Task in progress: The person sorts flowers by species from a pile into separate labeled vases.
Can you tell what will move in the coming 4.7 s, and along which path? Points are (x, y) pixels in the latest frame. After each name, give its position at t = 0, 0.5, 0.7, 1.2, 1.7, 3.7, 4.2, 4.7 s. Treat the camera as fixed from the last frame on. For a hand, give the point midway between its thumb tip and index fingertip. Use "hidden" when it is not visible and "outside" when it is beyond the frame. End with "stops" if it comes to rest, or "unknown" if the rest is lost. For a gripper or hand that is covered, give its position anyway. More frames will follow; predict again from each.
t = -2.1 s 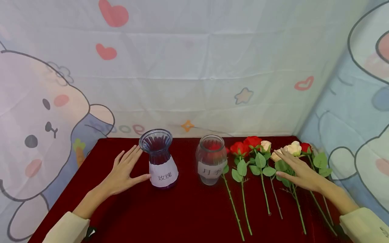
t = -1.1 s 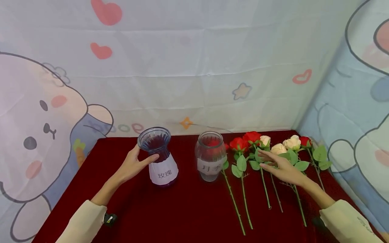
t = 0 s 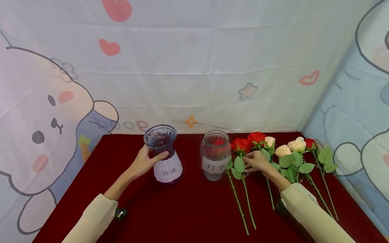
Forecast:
red rose with long stem: (241, 145) (241, 145) (239, 142) (251, 131) (270, 120) hidden hidden hidden
left hand: (165, 143) (165, 143) (164, 143) (164, 143) (159, 139) (155, 135) stops
right hand: (239, 156) (236, 157) (236, 153) (244, 142) (258, 132) unknown

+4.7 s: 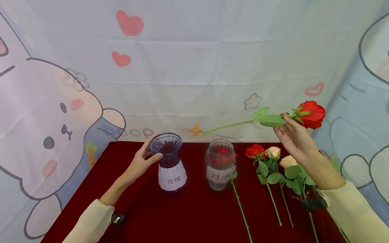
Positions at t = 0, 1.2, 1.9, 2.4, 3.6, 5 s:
red rose with long stem: hidden (269, 111) (244, 111) (223, 110) (193, 128) (186, 129)

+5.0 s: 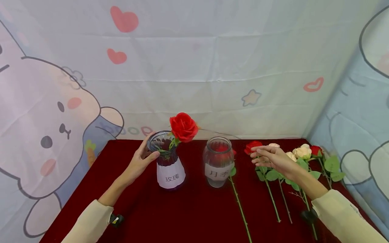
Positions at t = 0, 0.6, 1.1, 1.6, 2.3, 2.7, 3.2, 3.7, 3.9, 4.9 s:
red rose with long stem: (222, 149) (222, 149) (222, 149) (223, 148) (241, 143) (260, 129) (290, 117) (300, 117) (300, 116) (291, 113)
right hand: (248, 148) (238, 164) (231, 168) (229, 169) (237, 163) (252, 149) (275, 136) (276, 128) (272, 126) (249, 122)

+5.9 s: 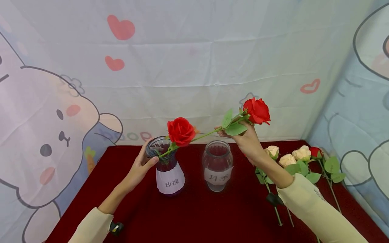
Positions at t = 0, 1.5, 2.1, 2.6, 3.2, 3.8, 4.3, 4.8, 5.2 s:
red rose with long stem: (257, 111) (225, 99) (228, 86) (220, 93) (197, 112) (187, 126) (184, 129) (185, 123) (185, 122)
right hand: (219, 126) (197, 123) (200, 117) (195, 119) (185, 131) (177, 137) (175, 140) (181, 146) (190, 142)

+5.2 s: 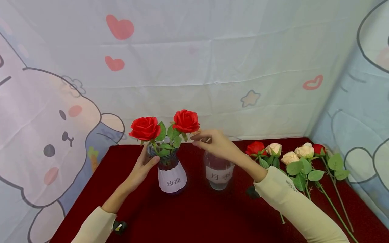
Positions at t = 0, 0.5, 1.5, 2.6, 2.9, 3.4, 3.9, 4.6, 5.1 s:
red rose with long stem: (255, 148) (255, 148) (255, 148) (256, 150) (256, 151) (257, 144) (269, 124) (300, 103) (297, 94)
right hand: (192, 141) (213, 135) (249, 141) (256, 161) (256, 162) (257, 156) (264, 138) (283, 121) (272, 113)

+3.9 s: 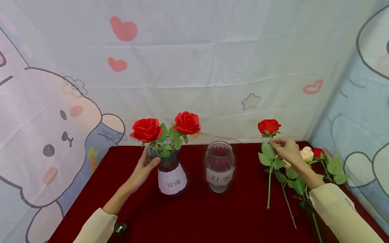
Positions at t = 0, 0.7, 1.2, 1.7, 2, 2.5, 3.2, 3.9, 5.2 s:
red rose with long stem: (269, 127) (300, 107) (298, 98) (279, 97) (266, 95) (241, 102) (205, 112) (184, 126) (175, 137)
right hand: (264, 141) (283, 124) (272, 116) (251, 115) (237, 113) (216, 118) (192, 127) (179, 137) (196, 143)

